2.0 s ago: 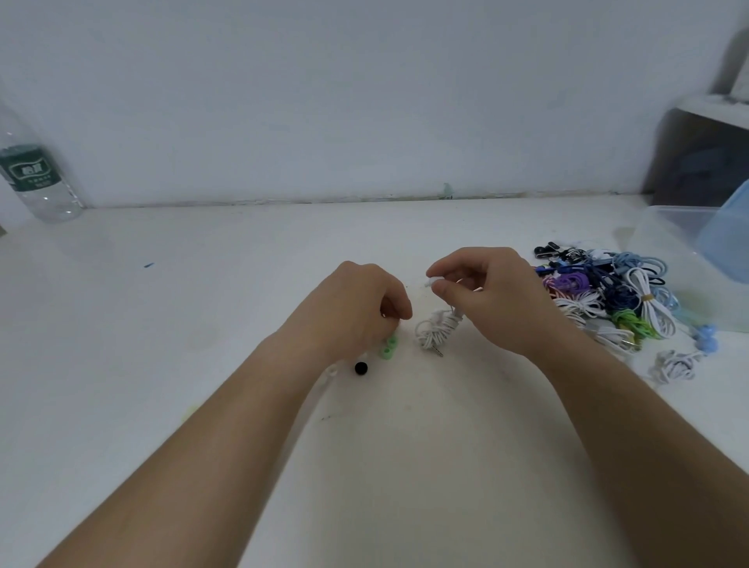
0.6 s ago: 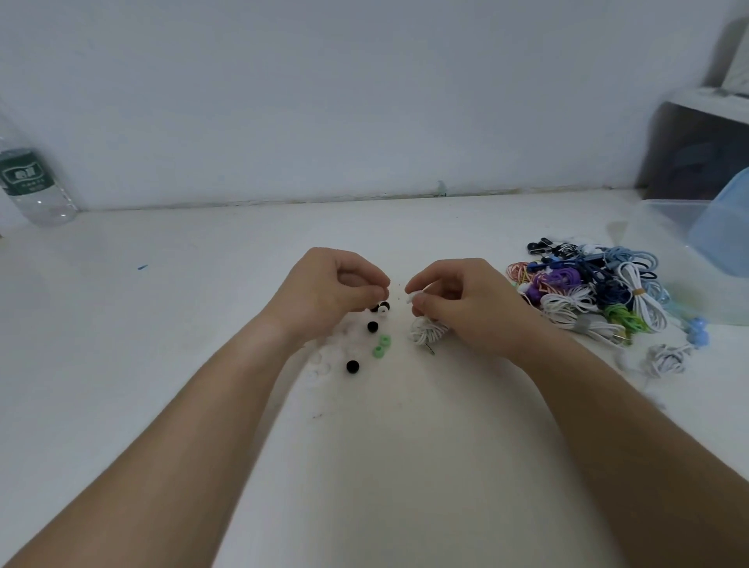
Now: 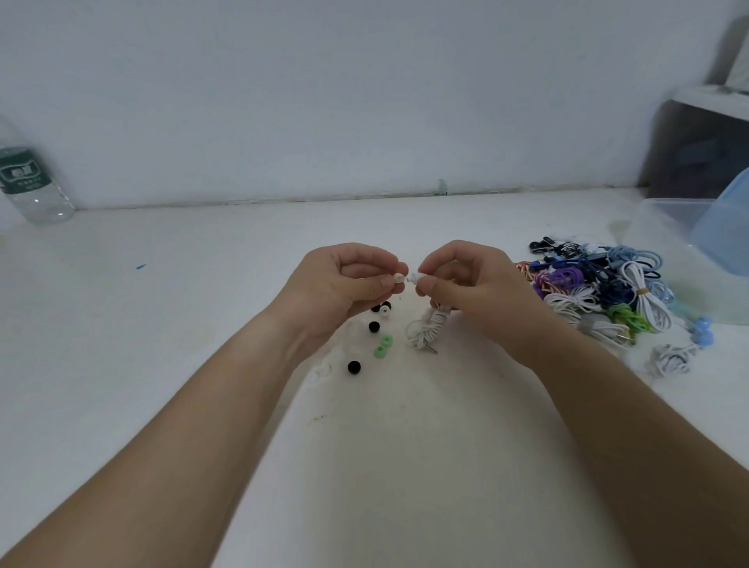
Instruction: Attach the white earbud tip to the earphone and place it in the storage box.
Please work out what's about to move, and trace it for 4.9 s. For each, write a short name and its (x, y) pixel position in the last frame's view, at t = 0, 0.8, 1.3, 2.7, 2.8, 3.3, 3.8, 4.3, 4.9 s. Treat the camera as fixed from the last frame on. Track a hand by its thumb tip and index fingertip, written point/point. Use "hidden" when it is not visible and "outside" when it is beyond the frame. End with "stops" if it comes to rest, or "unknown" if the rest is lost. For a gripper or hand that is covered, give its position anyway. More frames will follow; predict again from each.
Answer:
white coiled earphone: (429, 326) (428, 327) (432, 324) (429, 323) (428, 323) (434, 310) (430, 284) (453, 230) (699, 184)
white earbud tip: (399, 278) (403, 277) (406, 274) (413, 266) (413, 265) (422, 263) (441, 249) hidden hidden
left hand: (393, 286)/(396, 269) (400, 285)/(395, 265) (395, 281)/(392, 264) (405, 273)/(397, 263) (403, 270)/(395, 261) (389, 281)/(405, 272) (444, 302)/(431, 273) (473, 249)/(454, 200) (720, 206)/(700, 179)
right hand: (417, 282)/(421, 277) (416, 283)/(419, 276) (421, 276)/(425, 274) (423, 268)/(428, 266) (422, 267)/(427, 265) (424, 264)/(430, 267) (444, 261)/(441, 238) (467, 213)/(459, 213) outside

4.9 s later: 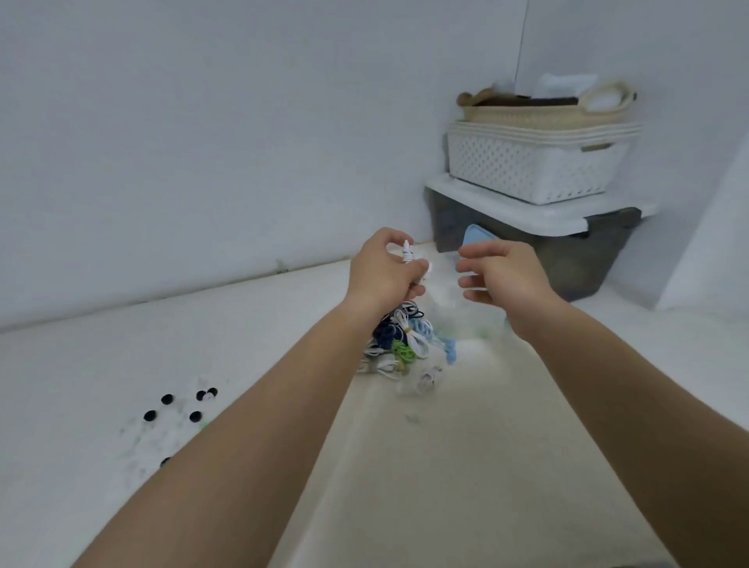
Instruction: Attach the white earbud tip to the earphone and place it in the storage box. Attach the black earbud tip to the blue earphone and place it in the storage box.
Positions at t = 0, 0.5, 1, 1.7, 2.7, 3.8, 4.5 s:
white coiled earphone: (408, 254) (450, 303) hidden hidden hidden hidden hidden
dark blue coiled earphone: (385, 331) (385, 331) (380, 332) (378, 284) (323, 345) (321, 412) (315, 410)
left hand: (423, 267)/(411, 250) (446, 274)/(435, 254) (351, 323)/(366, 321) (356, 337)/(359, 328) (233, 368)/(246, 352) (249, 375)/(268, 363) (153, 375)/(159, 368)
right hand: (474, 266)/(460, 254) (501, 272)/(484, 261) (392, 334)/(372, 319) (383, 253)/(376, 262) (286, 324)/(280, 342) (275, 377)/(269, 365) (251, 355)/(246, 358)

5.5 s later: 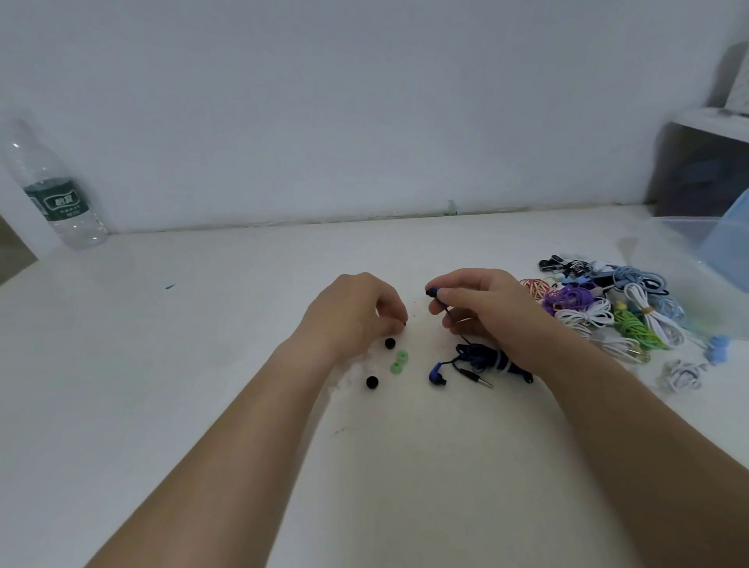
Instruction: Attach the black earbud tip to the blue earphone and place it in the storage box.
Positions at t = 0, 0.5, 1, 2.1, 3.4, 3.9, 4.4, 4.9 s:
left hand: (397, 322)/(405, 321) (393, 296)/(398, 298) (411, 298)/(417, 286) (421, 300)/(419, 289) (424, 300)/(422, 289) (420, 296)/(421, 287) (416, 289)/(416, 279) (415, 290)/(419, 280)
right hand: (440, 294)/(426, 293) (442, 296)/(429, 294) (439, 298)/(429, 290) (440, 296)/(425, 291) (440, 297)/(430, 291) (440, 293)/(430, 286) (437, 286)/(430, 279) (439, 287)/(431, 278)

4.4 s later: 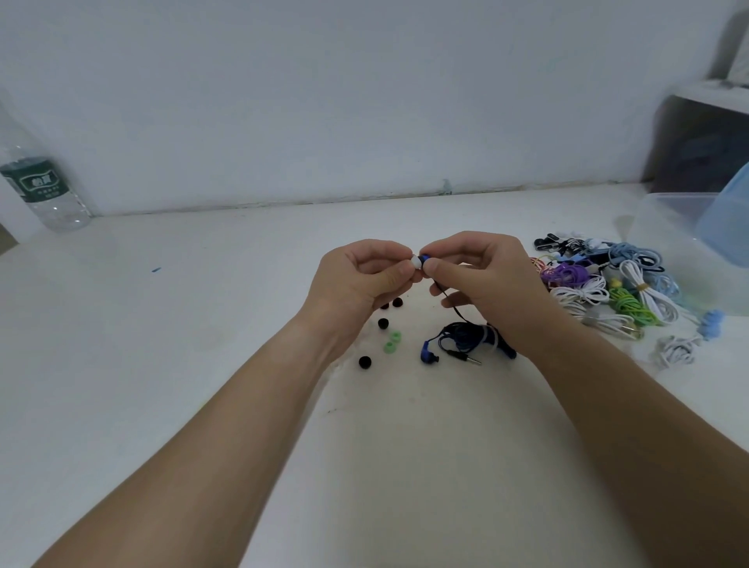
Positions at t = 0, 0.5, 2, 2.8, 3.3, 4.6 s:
left hand: (409, 268)/(409, 258) (408, 269)/(412, 259) (412, 275)/(412, 265) (410, 274)/(419, 267) (423, 275)/(417, 265) (414, 274)/(414, 264)

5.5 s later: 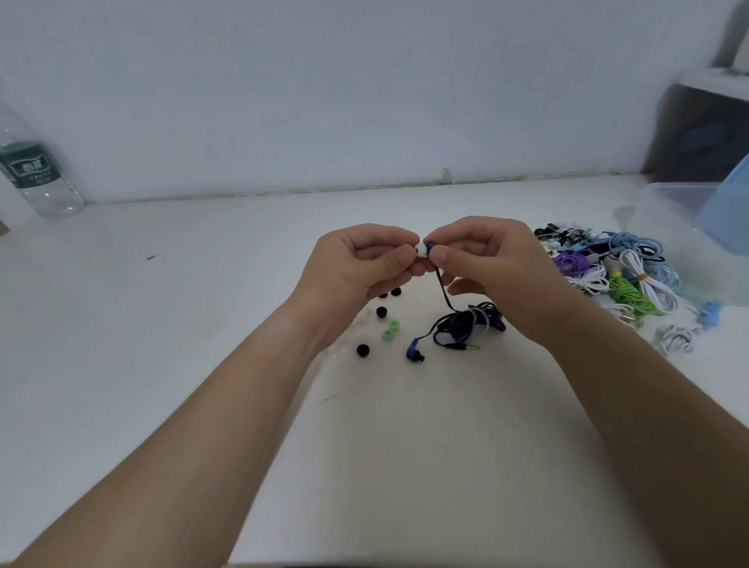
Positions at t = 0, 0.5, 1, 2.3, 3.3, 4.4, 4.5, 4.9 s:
dark blue coiled earphone: (467, 323) (466, 322) (460, 323) (456, 317) stops
white earbud tip: (421, 249) (445, 245) hidden hidden hidden hidden hidden hidden
white earbud tip: hidden hidden hidden hidden (388, 242) (414, 253) stops
left hand: (409, 255)/(415, 244) (445, 306)/(424, 304) (431, 325)/(421, 321) (356, 257)/(367, 259) (387, 250)/(384, 238) (411, 260)/(408, 247) stops
right hand: (431, 254)/(428, 247) (448, 246)/(443, 239) (446, 290)/(437, 286) (448, 263)/(425, 251) (431, 264)/(420, 259) (427, 263)/(428, 252) stops

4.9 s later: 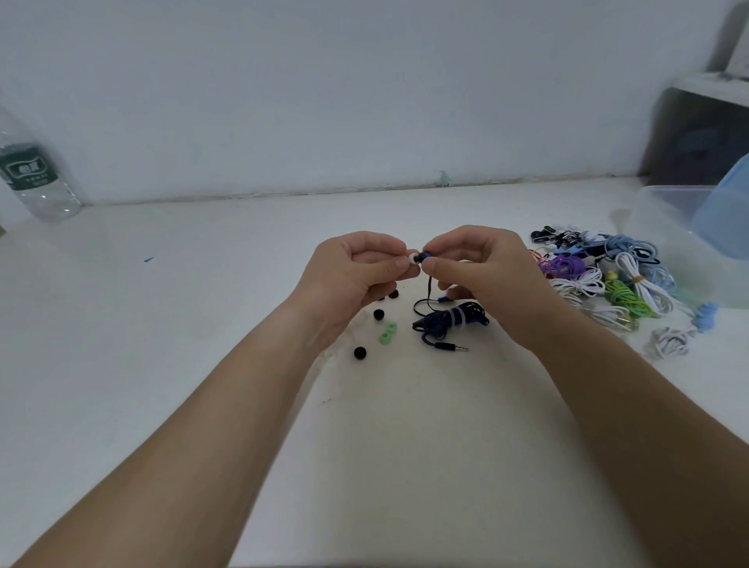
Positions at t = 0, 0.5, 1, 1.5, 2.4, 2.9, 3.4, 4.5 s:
white earbud tip: (413, 255) (418, 264) (420, 271) (417, 267) (418, 268) (418, 273) (419, 275) (419, 265)
left hand: (407, 263)/(403, 251) (414, 269)/(402, 255) (416, 279)/(404, 264) (414, 276)/(402, 262) (419, 274)/(405, 260) (415, 281)/(405, 265) (412, 283)/(404, 268) (414, 265)/(417, 263)
right hand: (425, 265)/(425, 255) (428, 271)/(425, 258) (430, 278)/(427, 265) (428, 274)/(427, 262) (428, 276)/(429, 263) (426, 281)/(427, 266) (429, 284)/(427, 267) (426, 273)/(425, 257)

